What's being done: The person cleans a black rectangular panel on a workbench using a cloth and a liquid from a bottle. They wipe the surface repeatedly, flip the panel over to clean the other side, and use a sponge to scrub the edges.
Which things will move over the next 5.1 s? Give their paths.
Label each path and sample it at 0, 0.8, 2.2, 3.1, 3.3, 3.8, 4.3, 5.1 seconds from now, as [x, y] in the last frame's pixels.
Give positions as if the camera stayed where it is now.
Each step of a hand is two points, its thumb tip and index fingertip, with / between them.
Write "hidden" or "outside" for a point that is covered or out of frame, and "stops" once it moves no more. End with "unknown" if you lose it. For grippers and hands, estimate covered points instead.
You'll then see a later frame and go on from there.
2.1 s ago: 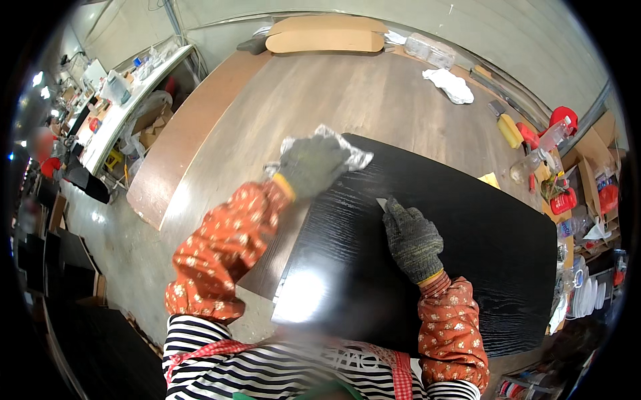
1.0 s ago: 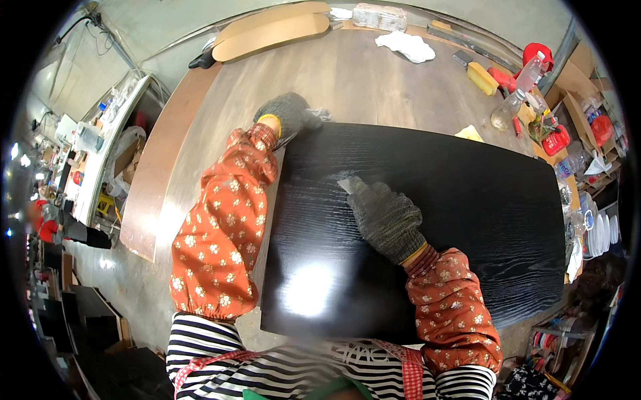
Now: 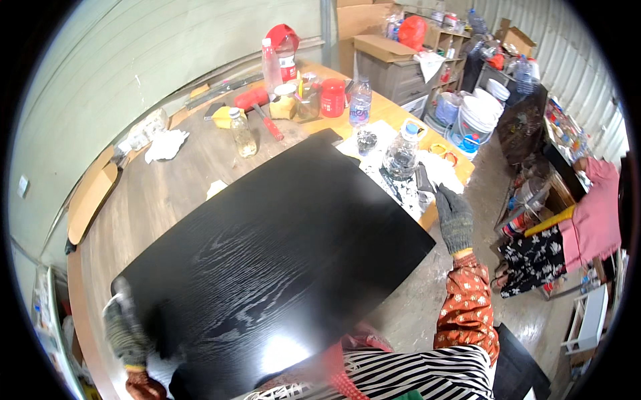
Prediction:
stained grey-white cloth: [119, 295] [167, 341] [130, 368] [109, 296] [113, 282] [107, 288] [113, 310] [116, 355]
small clear bottle with white cap: [242, 134] [242, 134] [138, 359] [153, 270] [162, 261] [153, 260] [155, 261] [131, 317]
left hand: [132, 318]/[120, 297] [191, 347]/[173, 335] [119, 369]/[126, 358] [117, 303]/[111, 292] [123, 290]/[120, 279] [114, 292]/[110, 281] [125, 330]/[119, 312] [118, 367]/[116, 358]
right hand: [438, 199]/[439, 185] [342, 153]/[336, 136] [138, 359]/[121, 347] [149, 290]/[142, 259] [150, 287]/[152, 251] [149, 283]/[140, 254] [149, 285]/[146, 253] [135, 319]/[122, 304]

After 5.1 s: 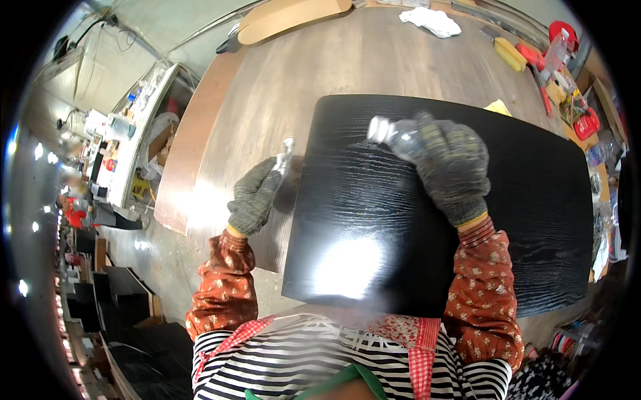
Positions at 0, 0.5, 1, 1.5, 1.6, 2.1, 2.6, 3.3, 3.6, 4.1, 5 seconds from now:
stained grey-white cloth: [283, 160] [238, 214] [327, 169] [321, 130] [314, 140] [321, 129] [353, 158] [301, 266] [274, 328] [270, 355] [289, 329]
small clear bottle with white cap: [401, 137] [322, 164] [411, 127] [442, 113] [441, 113] [442, 122] [443, 130] [459, 173] [415, 213] [331, 321] [343, 316]
black wood-grain panel: [441, 205] [441, 205] [441, 205] [441, 205] [441, 205] [441, 205] [441, 205] [441, 205] [441, 205] [441, 205] [440, 245]
left hand: [275, 177]/[275, 163] [224, 208]/[229, 198] [335, 202]/[342, 183] [313, 160]/[322, 144] [304, 171]/[310, 148] [311, 151]/[317, 133] [360, 190]/[368, 173] [312, 297]/[311, 274] [290, 348]/[281, 333] [282, 367]/[271, 356] [299, 343]/[294, 334]
right hand: [421, 146]/[425, 118] [338, 161]/[326, 141] [406, 155]/[423, 110] [418, 135]/[461, 96] [416, 137]/[455, 95] [416, 143]/[457, 103] [413, 149]/[460, 111] [426, 202]/[478, 163] [396, 238]/[438, 188] [355, 320]/[328, 306] [372, 318]/[354, 307]

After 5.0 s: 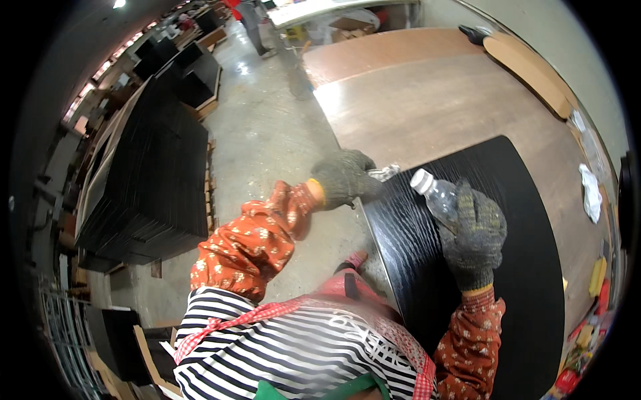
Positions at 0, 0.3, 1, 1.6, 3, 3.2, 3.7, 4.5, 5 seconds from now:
stained grey-white cloth: [382, 173] [376, 168] [335, 181] [379, 166] [398, 202] [365, 171] [418, 198] [424, 236] [420, 207]
small clear bottle with white cap: [441, 197] [435, 201] [394, 190] [444, 192] [508, 235] [505, 235] [514, 240] [521, 232] [542, 239]
left hand: [378, 187]/[372, 183] [380, 183]/[365, 182] [328, 170]/[335, 166] [381, 201]/[382, 177] [386, 237]/[397, 216] [400, 211]/[403, 191] [417, 239]/[431, 203] [424, 262]/[429, 242] [421, 233]/[430, 209]
right hand: [447, 224]/[462, 195] [447, 221]/[459, 187] [420, 204]/[409, 174] [454, 220]/[469, 176] [478, 247]/[519, 229] [483, 244]/[524, 228] [488, 246]/[530, 232] [497, 240]/[540, 224] [515, 240]/[561, 233]

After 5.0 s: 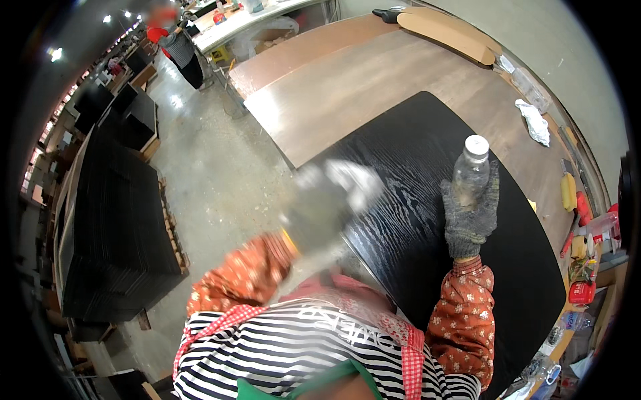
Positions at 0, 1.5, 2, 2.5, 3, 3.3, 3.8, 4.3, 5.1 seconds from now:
stained grey-white cloth: [346, 182] [435, 152] [415, 116] [372, 100] [410, 82] [391, 94] [388, 99] [414, 83] [538, 194]
small clear bottle with white cap: [471, 172] [485, 176] [319, 77] [364, 76] [385, 81] [345, 84] [349, 86] stops
left hand: [353, 204]/[354, 181] [466, 230]/[470, 158] [312, 99]/[313, 62] [345, 69]/[363, 52] [367, 91]/[379, 63] [349, 97]/[344, 79] [346, 134]/[349, 112] [348, 138]/[355, 119] [360, 126]/[372, 109]
right hand: [446, 182]/[491, 161] [445, 220]/[480, 179] [404, 127]/[413, 114] [394, 97]/[386, 86] [405, 87]/[422, 79] [379, 107]/[382, 93] [385, 122]/[382, 102] [407, 95]/[411, 85] [524, 180]/[532, 184]

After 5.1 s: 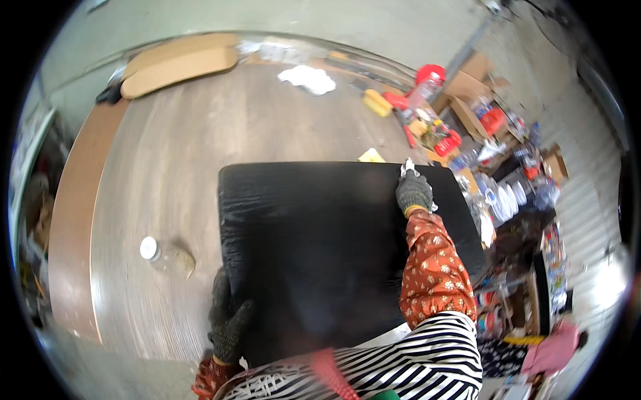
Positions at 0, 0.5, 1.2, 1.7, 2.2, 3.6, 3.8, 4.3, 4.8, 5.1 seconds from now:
stained grey-white cloth: [411, 172] [468, 192] [437, 186] [469, 223] [478, 249] [482, 261] [489, 266] [501, 263] [503, 248] [501, 251]
small clear bottle with white cap: [168, 258] [168, 258] [168, 258] [168, 258] [168, 258] [437, 223] [475, 242] [491, 217] [486, 204] [485, 207]
left hand: [250, 307]/[227, 273] [260, 302]/[236, 281] [261, 294]/[227, 291] [253, 287]/[220, 286] [367, 258]/[355, 245] [450, 229]/[466, 207] [486, 244]/[497, 234] [497, 228]/[505, 210] [496, 221]/[497, 194] [496, 222]/[496, 196]
right hand: [390, 172]/[394, 166] [456, 191]/[456, 185] [430, 189]/[423, 182] [465, 223]/[462, 216] [475, 253]/[473, 246] [490, 259]/[479, 246] [492, 269]/[484, 260] [497, 254]/[500, 247] [497, 249]/[495, 249] [500, 245]/[496, 247]

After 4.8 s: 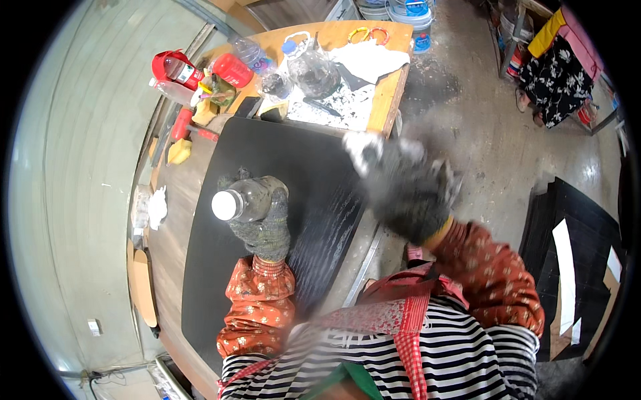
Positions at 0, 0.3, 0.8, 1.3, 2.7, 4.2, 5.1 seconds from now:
stained grey-white cloth: [391, 160] [390, 175] [406, 157] [396, 182] [379, 183] [314, 158] [326, 130]
small clear bottle with white cap: [248, 200] [255, 201] [257, 205] [255, 205] [248, 211] [184, 158] [191, 158]
left hand: [286, 192]/[228, 179] [288, 192]/[231, 181] [288, 196]/[232, 185] [289, 195]/[250, 185] [270, 214]/[237, 183] [192, 151]/[182, 158] [228, 201]/[210, 197]
right hand: [372, 188]/[380, 177] [370, 172]/[377, 173] [355, 185]/[357, 188] [348, 202]/[346, 194] [365, 224]/[355, 189] [307, 150]/[286, 142] [277, 122]/[257, 114]

